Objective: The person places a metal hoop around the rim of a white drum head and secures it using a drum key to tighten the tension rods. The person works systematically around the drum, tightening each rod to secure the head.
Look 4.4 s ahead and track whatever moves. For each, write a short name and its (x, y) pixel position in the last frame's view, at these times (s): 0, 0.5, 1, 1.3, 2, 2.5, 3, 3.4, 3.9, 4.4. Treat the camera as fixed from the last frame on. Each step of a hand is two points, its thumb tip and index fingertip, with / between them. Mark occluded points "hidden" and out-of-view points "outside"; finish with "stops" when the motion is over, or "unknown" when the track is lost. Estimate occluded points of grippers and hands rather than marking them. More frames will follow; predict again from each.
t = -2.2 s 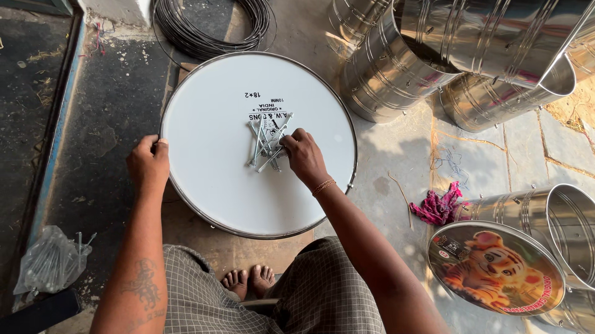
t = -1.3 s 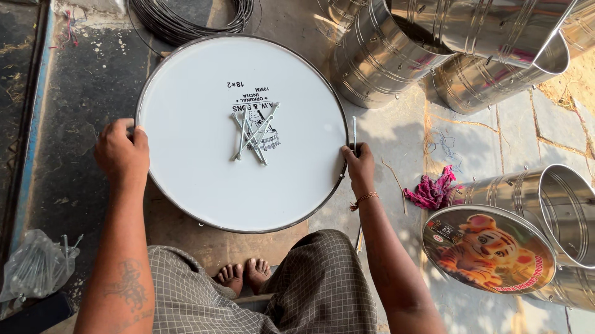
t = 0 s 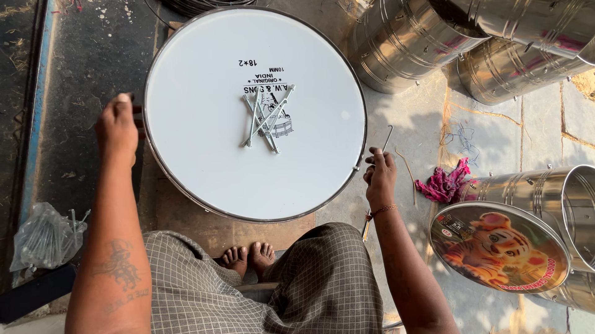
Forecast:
drum with white head: (256, 114) (259, 110) (254, 116) (242, 109) stops
hooked metal tension rod: (386, 144) hidden hidden hidden (363, 102) (357, 100) (368, 104) (295, 193) (252, 214) (249, 219)
left hand: (129, 106)/(133, 105) (164, 139)/(160, 133) (167, 183)/(167, 179) (174, 196)/(174, 206) (132, 132)/(113, 125) (140, 133)/(125, 125) (131, 126)/(97, 116) (309, 195)/(304, 197) (256, 209)/(258, 211) (254, 213)/(256, 214)
right hand: (372, 153)/(368, 155) (334, 179)/(336, 175) (351, 147)/(346, 147) (347, 119)/(338, 120) (349, 111)/(354, 106) (346, 113)/(352, 107) (364, 124)/(359, 113) (307, 224)/(301, 211) outside outside

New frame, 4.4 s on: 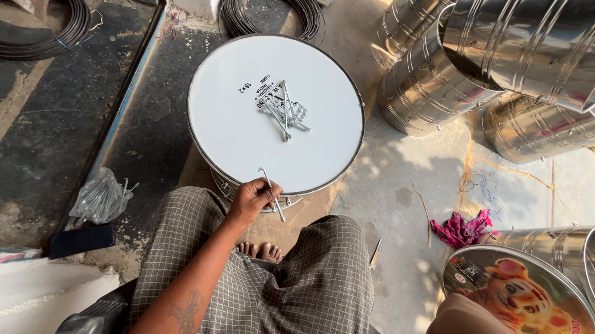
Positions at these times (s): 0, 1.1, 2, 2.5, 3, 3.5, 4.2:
hooked metal tension rod: (273, 195) (290, 193) (283, 190) (321, 202) (372, 166) (365, 165) (362, 164)
left hand: (278, 190)/(279, 193) (293, 196)/(291, 196) (284, 190)/(282, 192) (316, 222)/(312, 217) (304, 203)/(303, 196) stops
right hand: (588, 219)/outside (286, 226)/(298, 217) (295, 214)/(299, 208) (315, 213)/(320, 209) (371, 168)/(376, 167) (361, 170)/(365, 168) (352, 170)/(358, 169)

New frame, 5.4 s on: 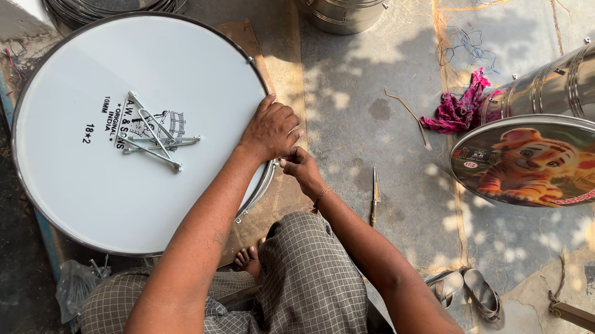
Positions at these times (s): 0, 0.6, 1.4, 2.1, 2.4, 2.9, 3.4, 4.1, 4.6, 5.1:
left hand: (300, 133)/(292, 125) (297, 129)/(294, 127) (295, 127)/(292, 128) (294, 125)/(292, 123) (292, 127)/(289, 124) (293, 124)/(293, 123) (295, 124)/(294, 123) (295, 123)/(292, 124) (295, 124)/(293, 125) (68, 141)/(42, 130)
right hand: (282, 162)/(284, 156) (277, 159)/(279, 148) (277, 157)/(281, 146) (277, 158)/(279, 143) (293, 141)/(296, 122) (279, 167)/(284, 138) (275, 159)/(279, 142) (277, 156)/(281, 146) (276, 158)/(281, 146) (260, 129)/(259, 122)

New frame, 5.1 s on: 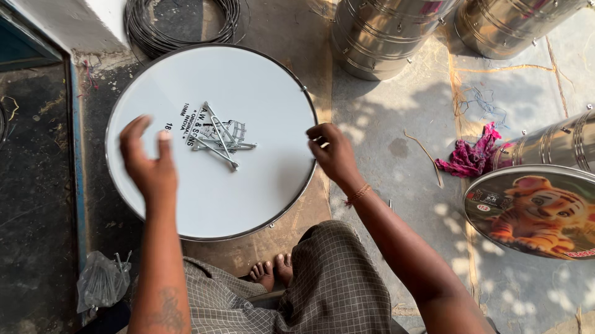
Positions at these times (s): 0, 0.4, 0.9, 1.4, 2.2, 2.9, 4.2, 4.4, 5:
drum with white head: (212, 142) (212, 142) (212, 142) (217, 145) (222, 151) (209, 188) stops
hooked metal tension rod: (311, 145) (310, 116) stops
hooked metal tension rod: (216, 125) (220, 130) (314, 143) (318, 174) (309, 175) (295, 178) (236, 289) (236, 293) (239, 296)
left hand: (166, 130)/(149, 119) (131, 182)/(122, 182) (115, 179)/(126, 179) (141, 183)/(144, 178) (164, 223)/(165, 225) (197, 205)/(189, 183) (264, 276)/(256, 276) (262, 281)/(256, 280) (266, 280)/(257, 280)
right hand: (311, 142)/(311, 136) (232, 135)/(235, 119) (333, 135)/(330, 137) (316, 172)/(316, 178) (312, 125)/(311, 130) (309, 171)/(298, 171) (253, 313)/(255, 287) (253, 316)/(257, 294) (255, 326)/(260, 305)

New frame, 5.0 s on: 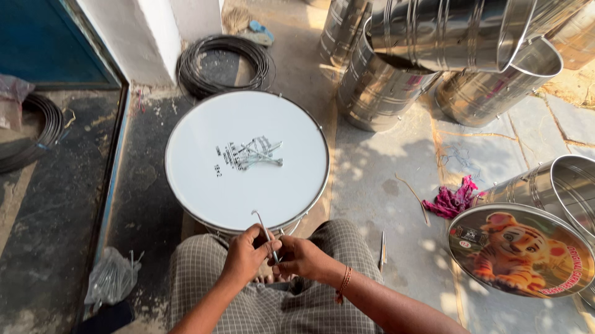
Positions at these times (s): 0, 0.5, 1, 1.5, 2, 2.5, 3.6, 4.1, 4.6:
hooked metal tension rod: (266, 236) (267, 239) (267, 242) (265, 237) (277, 239) (331, 187) (322, 191) (322, 190) (319, 198)
left hand: (278, 244)/(271, 244) (279, 244)/(271, 246) (280, 245)/(272, 248) (277, 240)/(270, 242) (283, 255)/(276, 250) (266, 248)/(261, 237) (282, 224)/(294, 201) stops
right hand: (271, 270)/(274, 259) (278, 270)/(274, 262) (274, 278)/(276, 268) (276, 277)/(282, 266) (276, 248)/(280, 245) (338, 181)/(342, 181) (322, 190)/(329, 189) (321, 191)/(327, 190) (320, 201)/(321, 198)

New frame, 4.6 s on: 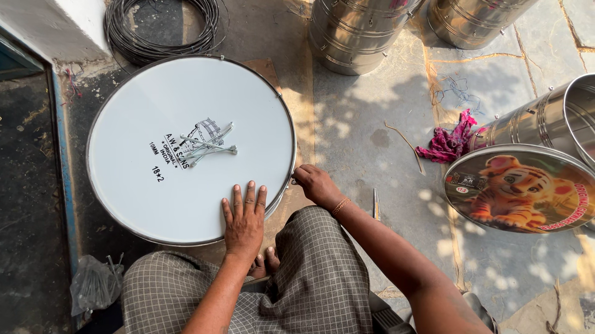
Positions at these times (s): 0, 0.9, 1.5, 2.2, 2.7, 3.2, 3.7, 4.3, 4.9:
hooked metal tension rod: (294, 177) (296, 163) (291, 174) (291, 172) (287, 184) (292, 178) stops
left hand: (256, 215)/(263, 188) (256, 217)/(263, 190) (292, 198)/(281, 180) (292, 183)/(285, 176) (309, 148)/(303, 137) (311, 146)/(308, 144) stops
right hand: (295, 181)/(296, 177) (295, 168)/(302, 166) (295, 167)/(297, 164) (293, 168)/(297, 166) (306, 178)/(306, 177) (297, 181)/(297, 177) (294, 176)/(296, 171) (293, 177)/(299, 168) (294, 177)/(298, 164)

